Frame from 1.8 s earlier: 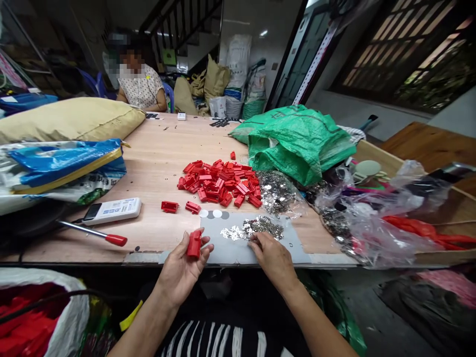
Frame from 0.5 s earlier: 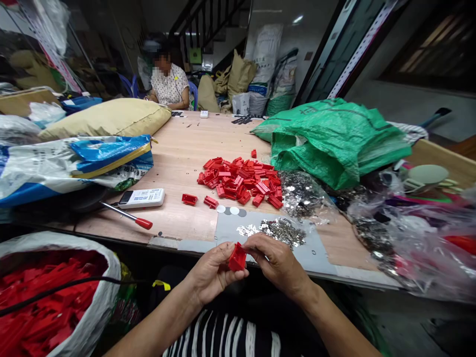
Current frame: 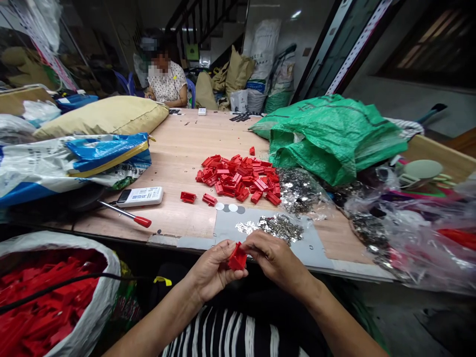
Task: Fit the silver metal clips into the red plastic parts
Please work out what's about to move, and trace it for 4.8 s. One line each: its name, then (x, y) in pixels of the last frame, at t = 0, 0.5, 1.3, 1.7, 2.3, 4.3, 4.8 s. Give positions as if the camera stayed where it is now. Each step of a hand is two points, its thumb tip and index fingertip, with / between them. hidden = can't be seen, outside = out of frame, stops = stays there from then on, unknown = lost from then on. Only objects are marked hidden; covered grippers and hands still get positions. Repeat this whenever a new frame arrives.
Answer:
red plastic housing: (237, 258) (239, 268) (240, 257) (237, 266) (225, 249) hidden hidden
small yellow-handled screwdriver: (256, 249) (257, 249) (263, 259) (264, 269) (264, 233) (250, 253) (241, 253)
left hand: (236, 244)/(237, 251) (240, 252)/(239, 254) (246, 266)/(249, 251) (239, 275)/(240, 262) (227, 250)/(227, 233) unknown
right hand: (248, 248)/(241, 253) (244, 256)/(250, 257) (248, 253)/(247, 248) (250, 272)/(247, 258) (262, 233)/(258, 233) (243, 253)/(240, 250) (236, 256)/(234, 253)

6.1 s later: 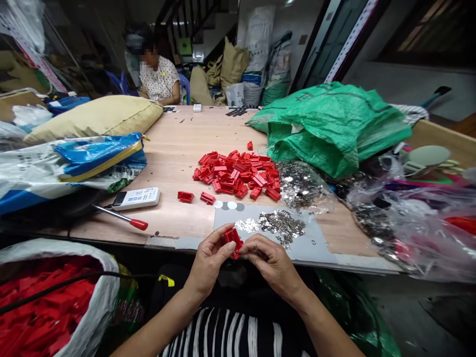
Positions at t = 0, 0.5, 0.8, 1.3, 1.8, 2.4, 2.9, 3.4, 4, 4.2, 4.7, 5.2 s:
red plastic housing: (233, 241) (223, 238) (224, 240) (224, 239) (225, 239) (225, 239) (220, 241) (223, 242) (228, 245) (227, 246) (227, 249) (223, 246)
small yellow-handled screwdriver: (255, 252) (249, 237) (246, 246) (237, 248) (236, 246) (234, 247) (242, 243) (244, 248) hidden hidden hidden hidden
silver metal clip: (239, 251) (232, 244) (228, 241) (228, 239) (228, 239) (228, 239) hidden hidden hidden hidden hidden hidden
left hand: (234, 242)/(234, 224) (229, 246)/(226, 226) (227, 246)/(230, 232) (228, 247)/(232, 230) (229, 247)/(233, 231) (229, 246)/(233, 231) (228, 246)/(226, 235) (231, 248)/(226, 235) (224, 238)/(223, 243) (222, 238)/(224, 240) (222, 240)/(226, 241) (218, 239)/(222, 239)
right hand: (243, 251)/(239, 255) (251, 244)/(240, 236) (243, 248)/(236, 244) (241, 248)/(233, 247) (240, 248)/(234, 249) (239, 247)/(234, 249) (244, 247)/(238, 245) (247, 249)/(237, 238) (241, 255)/(231, 233) (239, 254)/(229, 235) (239, 248)/(228, 239) (235, 247)/(224, 236)

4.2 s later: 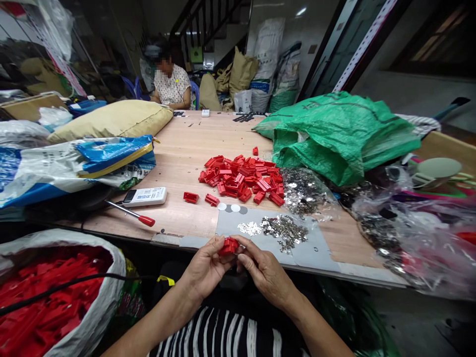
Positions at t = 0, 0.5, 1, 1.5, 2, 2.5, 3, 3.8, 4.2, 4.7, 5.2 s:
red plastic housing: (229, 246) (229, 249) (225, 246) (220, 244) (189, 229) (177, 218) (178, 223) stops
red plastic housing: (212, 199) (212, 199) (212, 199) (212, 199) (212, 199) (211, 201) (213, 241) (226, 244) (231, 247) stops
small yellow-handled screwdriver: hidden hidden hidden hidden (227, 213) (238, 221) (252, 231) (273, 226) (264, 231) (261, 248) (255, 256)
silver metal clip: hidden hidden hidden hidden hidden hidden hidden (267, 228) (258, 238) (243, 245) (241, 251)
left hand: (224, 238)/(226, 240) (224, 240)/(228, 241) (220, 239)/(224, 239) (214, 236)/(220, 235) (196, 224)/(192, 223) (196, 229)/(185, 215) (220, 236)/(217, 226) (223, 240)/(228, 233) (231, 244)/(229, 233) (239, 255)/(233, 237) (236, 256)/(237, 239)
right hand: (240, 255)/(231, 236) (240, 249)/(230, 240) (237, 247)/(226, 236) (232, 246)/(222, 234) (224, 217)/(222, 210) (216, 202)/(215, 200) (247, 232)/(243, 233) (271, 227)/(269, 228) (258, 232)/(257, 230) (245, 247)/(246, 246) (247, 254)/(242, 255)

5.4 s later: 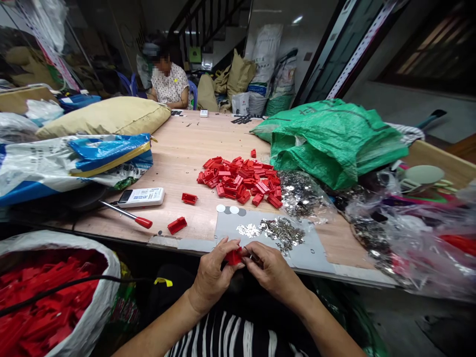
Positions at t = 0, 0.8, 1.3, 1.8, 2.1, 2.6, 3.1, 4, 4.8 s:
red plastic housing: (234, 257) (230, 256) (232, 259) (234, 266) (234, 266) (236, 271) (223, 247) (223, 236) (228, 239)
small yellow-handled screwdriver: (254, 259) (255, 255) (257, 252) (254, 256) (255, 257) (255, 262) (253, 232) (252, 233) (250, 237)
silver metal clip: hidden hidden hidden hidden hidden hidden (245, 231) (238, 233) (245, 242)
left hand: (238, 261)/(241, 246) (236, 261)/(234, 245) (238, 265)/(235, 250) (242, 272)/(241, 257) (240, 271)/(239, 255) (243, 280)/(242, 264) (231, 252)/(224, 240) (226, 238)/(221, 221) (235, 246)/(231, 229)
right hand: (246, 258)/(242, 260) (242, 253)/(244, 259) (242, 256)/(248, 259) (238, 260)/(248, 260) (240, 261)/(248, 259) (247, 270)/(248, 264) (247, 233)/(246, 234) (240, 235)/(240, 238) (247, 242)/(239, 232)

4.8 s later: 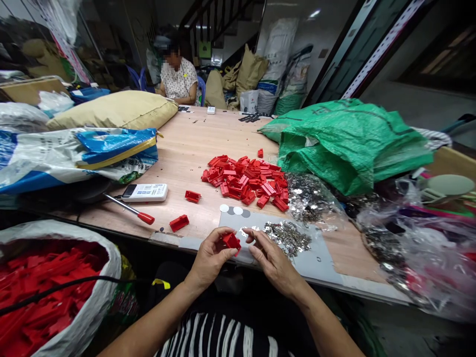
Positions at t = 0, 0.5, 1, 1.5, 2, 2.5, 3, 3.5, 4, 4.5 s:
small yellow-handled screwdriver: (254, 241) (251, 254) (252, 255) (248, 258) (250, 247) (248, 253) (246, 252) (252, 245) (254, 245) (247, 250)
silver metal clip: (248, 245) (242, 254) (240, 256) hidden hidden hidden (236, 243) (234, 242) (232, 241) (230, 240)
left hand: (237, 249)/(234, 231) (238, 248)/(234, 231) (237, 249)/(235, 232) (235, 246)/(235, 231) (237, 251)/(233, 235) (237, 251)/(240, 236) (238, 252)/(240, 236) (239, 256)/(235, 239) (243, 259)/(238, 240) (232, 248)/(234, 235)
right hand: (250, 246)/(242, 235) (244, 253)/(237, 254) (244, 254)/(242, 260) (245, 256)/(240, 260) (251, 250)/(239, 240) (248, 253)/(241, 251) (248, 254)/(241, 253) (241, 248)/(246, 250) (243, 248)/(250, 250) (246, 251)/(239, 247)

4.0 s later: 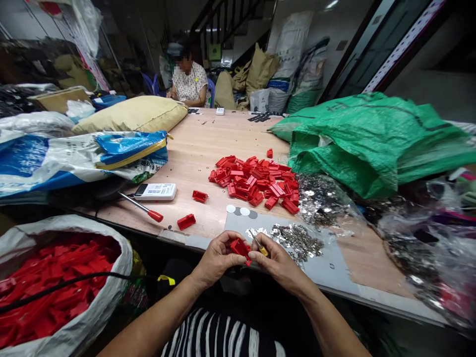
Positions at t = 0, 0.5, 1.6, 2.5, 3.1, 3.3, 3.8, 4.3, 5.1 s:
red plastic housing: (240, 249) (232, 240) (233, 240) (231, 244) (208, 227) (200, 223) stops
red plastic housing: (231, 190) (231, 190) (231, 190) (231, 190) (231, 190) (231, 190) (228, 189) (218, 221) (235, 257)
small yellow-handled screwdriver: (260, 247) (253, 252) (241, 249) (238, 232) (236, 221) (240, 208) (237, 218) (233, 232) (303, 266)
left hand: (248, 260)/(243, 241) (238, 249)/(241, 236) (237, 249)/(242, 237) (227, 234)/(231, 237) (212, 224)/(208, 225) (207, 224)/(201, 217) (213, 233)/(202, 216) (219, 238)/(212, 216) (243, 264)/(235, 250)
right hand: (249, 250)/(256, 253) (252, 252)/(245, 249) (246, 252)/(240, 253) (242, 251)/(233, 235) (234, 222)/(229, 218) (234, 208)/(231, 200) (227, 204)/(223, 196) (221, 235)/(213, 227) (300, 267)/(293, 262)

